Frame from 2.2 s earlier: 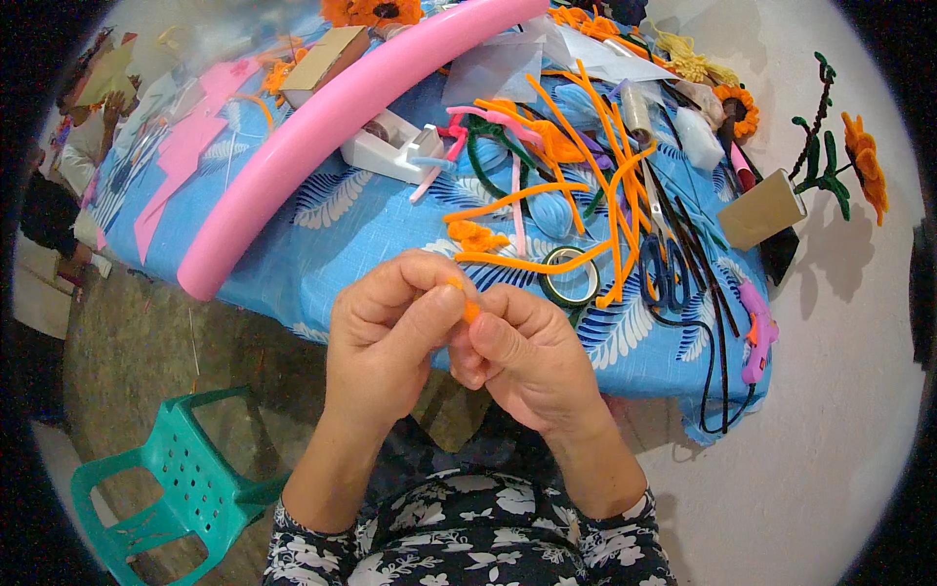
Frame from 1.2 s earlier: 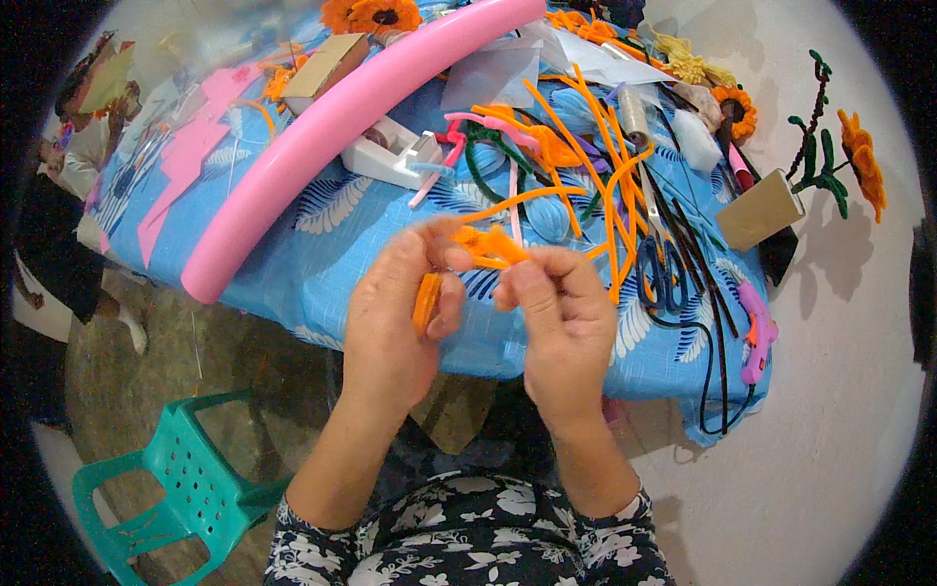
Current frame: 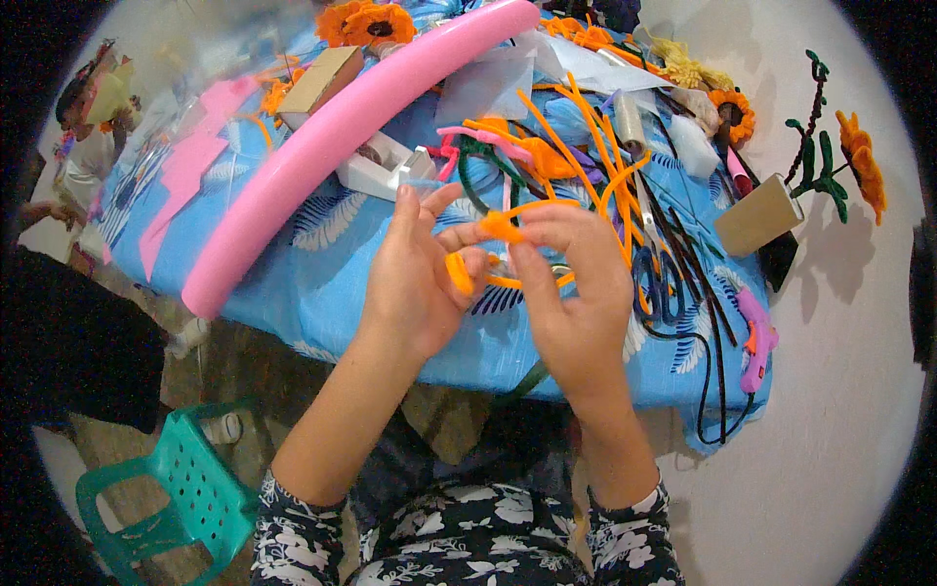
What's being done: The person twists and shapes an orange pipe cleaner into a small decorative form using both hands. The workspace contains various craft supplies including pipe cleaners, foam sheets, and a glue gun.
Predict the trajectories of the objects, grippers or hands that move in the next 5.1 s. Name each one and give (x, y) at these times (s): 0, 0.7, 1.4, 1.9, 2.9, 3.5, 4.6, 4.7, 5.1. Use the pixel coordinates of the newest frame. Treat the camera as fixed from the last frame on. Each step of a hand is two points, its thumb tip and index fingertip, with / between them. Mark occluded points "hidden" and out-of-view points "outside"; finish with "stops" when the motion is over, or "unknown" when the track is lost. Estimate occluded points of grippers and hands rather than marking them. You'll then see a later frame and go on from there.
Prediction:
folded orange pipe cleaner: (498, 229) (529, 217) (458, 256) (515, 224) (482, 224) (491, 224) (465, 216) stops
left hand: (399, 186)/(467, 191) (494, 258)/(493, 224) (453, 221)/(469, 182) (491, 239)/(503, 222) (480, 255)/(478, 235) (485, 263)/(480, 255) (466, 243)/(468, 233) (463, 243)/(463, 235) (466, 242)/(464, 241)
right hand: (514, 251)/(520, 238) (534, 241)/(537, 234) (488, 274)/(489, 248) (534, 234)/(535, 229) (501, 243)/(507, 230) (507, 241)/(514, 229) (481, 245)/(480, 241) (479, 249)/(478, 244) (495, 244)/(486, 242)

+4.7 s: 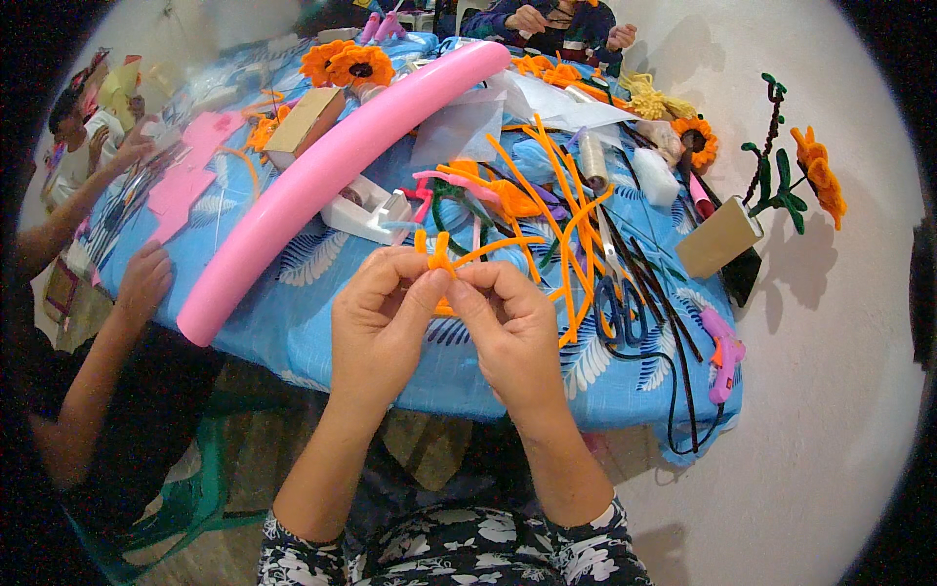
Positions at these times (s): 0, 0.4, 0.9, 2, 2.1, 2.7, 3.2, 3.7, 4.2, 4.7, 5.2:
folded orange pipe cleaner: (438, 256) (441, 256) (454, 265) (450, 279) (446, 276) (446, 270) (439, 277) (445, 304) (438, 293) stops
left hand: (439, 280)/(439, 272) (442, 279)/(440, 278) (435, 289)/(434, 277) (433, 293)/(435, 281) (435, 292)/(436, 280) (436, 282)/(439, 269) (431, 287)/(433, 273) (437, 283)/(448, 280) (405, 256)/(419, 259) (417, 261)/(431, 261) (411, 264)/(425, 261)
right hand: (453, 285)/(452, 281) (468, 280)/(459, 279) (488, 277)/(486, 274) (468, 264)/(466, 264) (470, 256)/(465, 254) (444, 297)/(453, 266) (460, 308)/(461, 274) (464, 320)/(460, 293) (474, 324)/(480, 324) (457, 313)/(463, 280) (456, 315)/(469, 311)

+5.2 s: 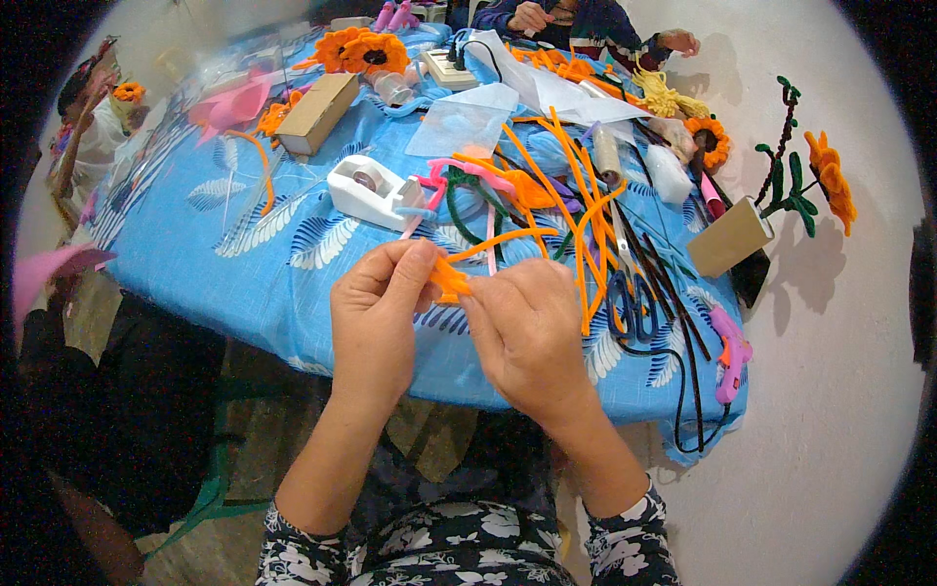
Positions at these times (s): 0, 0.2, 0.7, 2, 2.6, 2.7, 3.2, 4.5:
folded orange pipe cleaner: (449, 278) (450, 278) (457, 303) (473, 290) (470, 286) (471, 287) (471, 303) (477, 308)
left hand: (424, 250)/(437, 248) (441, 264)/(445, 236) (454, 317)/(455, 306) (453, 301)/(460, 301) (451, 291)/(456, 295) (451, 293)/(455, 295) (469, 330)/(469, 324) (473, 333)/(468, 333)
right hand: (468, 303)/(481, 300) (473, 306)/(488, 305) (484, 321)/(488, 316) (499, 304)/(505, 291) (494, 316)/(500, 309) (492, 319)/(494, 311) (500, 324)/(499, 318) (499, 326)/(506, 318)

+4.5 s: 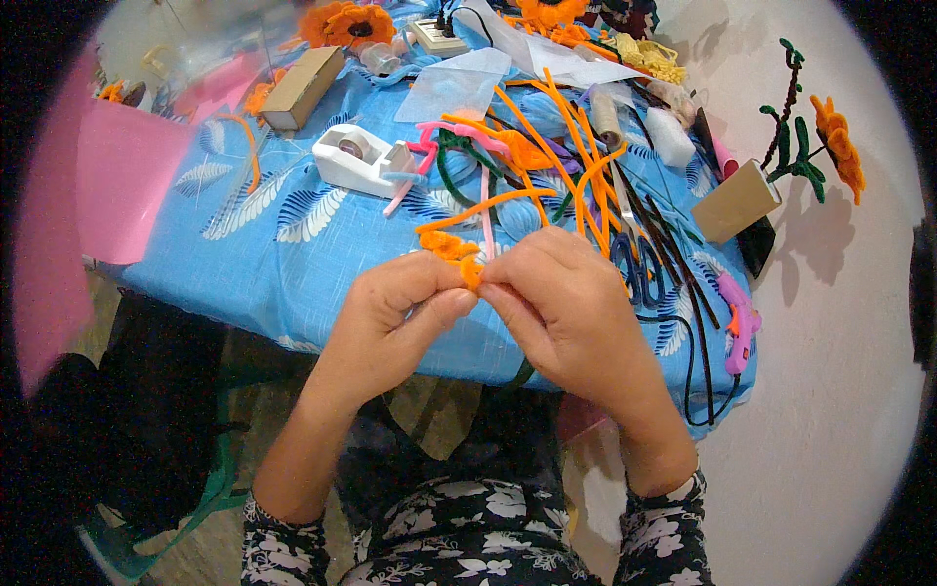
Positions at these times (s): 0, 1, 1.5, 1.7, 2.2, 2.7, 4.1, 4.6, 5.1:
folded orange pipe cleaner: (470, 272) (459, 272) (438, 248) (434, 247) (446, 247) (435, 251) (437, 256) (438, 254) (465, 260)
left hand: (467, 300)/(461, 300) (467, 296)/(462, 300) (445, 262)/(439, 284) (439, 261)/(439, 286) (453, 268)/(453, 271) (445, 267)/(444, 267) (443, 269)/(443, 264) (449, 273)/(441, 256) (421, 274)/(435, 246)
right hand: (494, 291)/(501, 281) (488, 283)/(494, 274) (478, 268)/(477, 254) (473, 271)/(475, 259) (475, 277)/(483, 264) (480, 263)/(479, 253) (473, 277)/(474, 261) (468, 277)/(463, 259) (486, 278)/(490, 267)

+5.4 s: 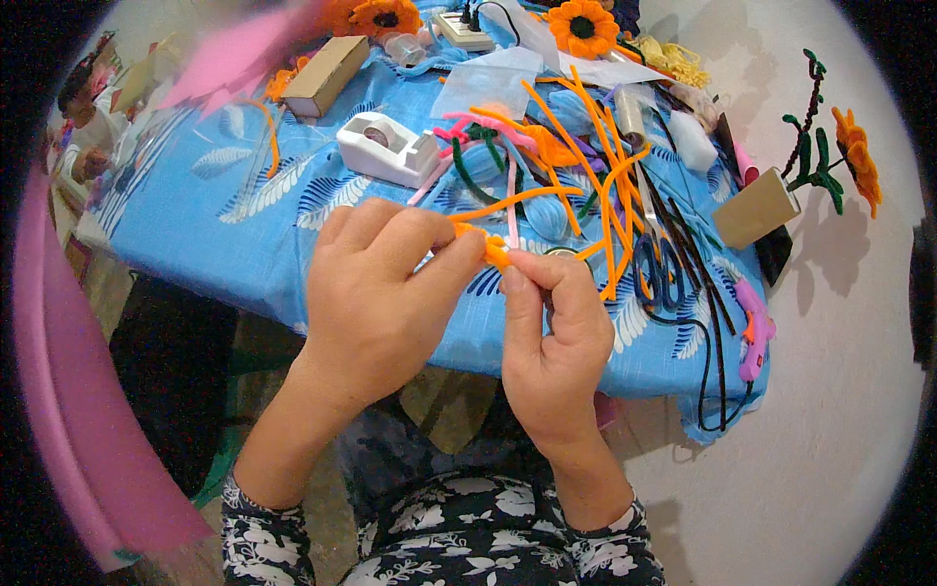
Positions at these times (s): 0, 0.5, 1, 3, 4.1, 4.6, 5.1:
folded orange pipe cleaner: (493, 255) (496, 268) (497, 291) (491, 269) (486, 287) (487, 277) (491, 279)
left hand: (449, 274)/(462, 251) (471, 273)/(474, 264) (480, 295)/(477, 288) (485, 290)/(488, 314) (487, 295)/(484, 293) (470, 267)/(470, 274) (468, 267)/(468, 273)
right hand: (509, 278)/(515, 265) (513, 283)/(508, 274) (514, 295)/(509, 286) (519, 278)/(512, 272) (509, 289)/(503, 281) (501, 291)/(498, 261) (489, 304)/(496, 258)

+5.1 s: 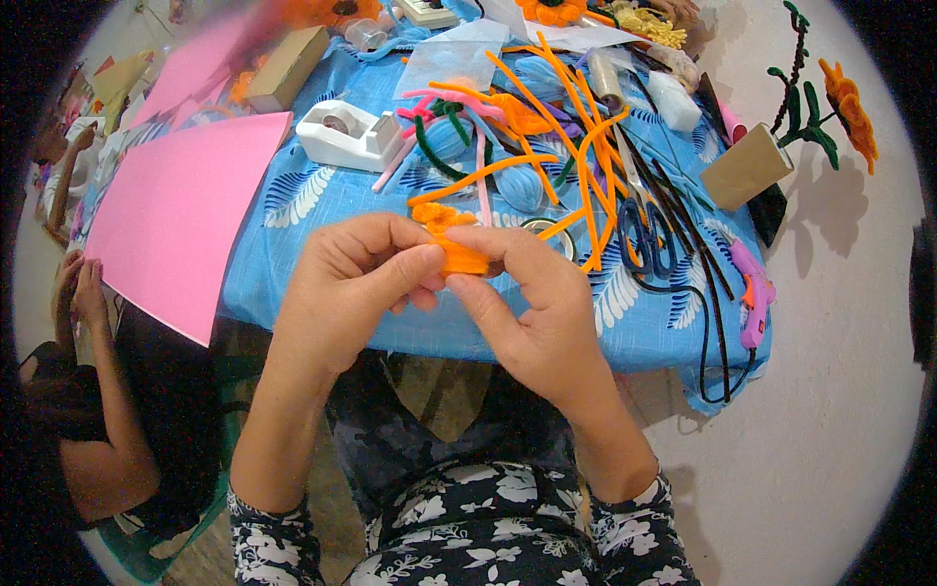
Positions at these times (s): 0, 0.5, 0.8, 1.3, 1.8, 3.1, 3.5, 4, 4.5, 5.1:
folded orange pipe cleaner: (461, 259) (467, 260) (455, 250) (461, 249) (461, 263) (450, 277) (442, 275) (438, 290) stops
left hand: (434, 248)/(437, 255) (441, 252)/(445, 262) (426, 245)/(432, 256) (431, 246)/(442, 258) (438, 271)/(442, 277) (434, 293)/(439, 304) (430, 289)/(433, 308) (430, 276)/(441, 292) (439, 298)/(446, 306) (439, 302)/(440, 307)
right hand: (461, 286)/(463, 236) (465, 277)/(462, 228) (482, 273)/(478, 211) (456, 282)/(458, 278) (464, 285)/(468, 294) (461, 293)/(465, 301) (463, 297)/(473, 296) (461, 304)/(425, 242) (465, 312)/(448, 275) (474, 303)/(477, 289)

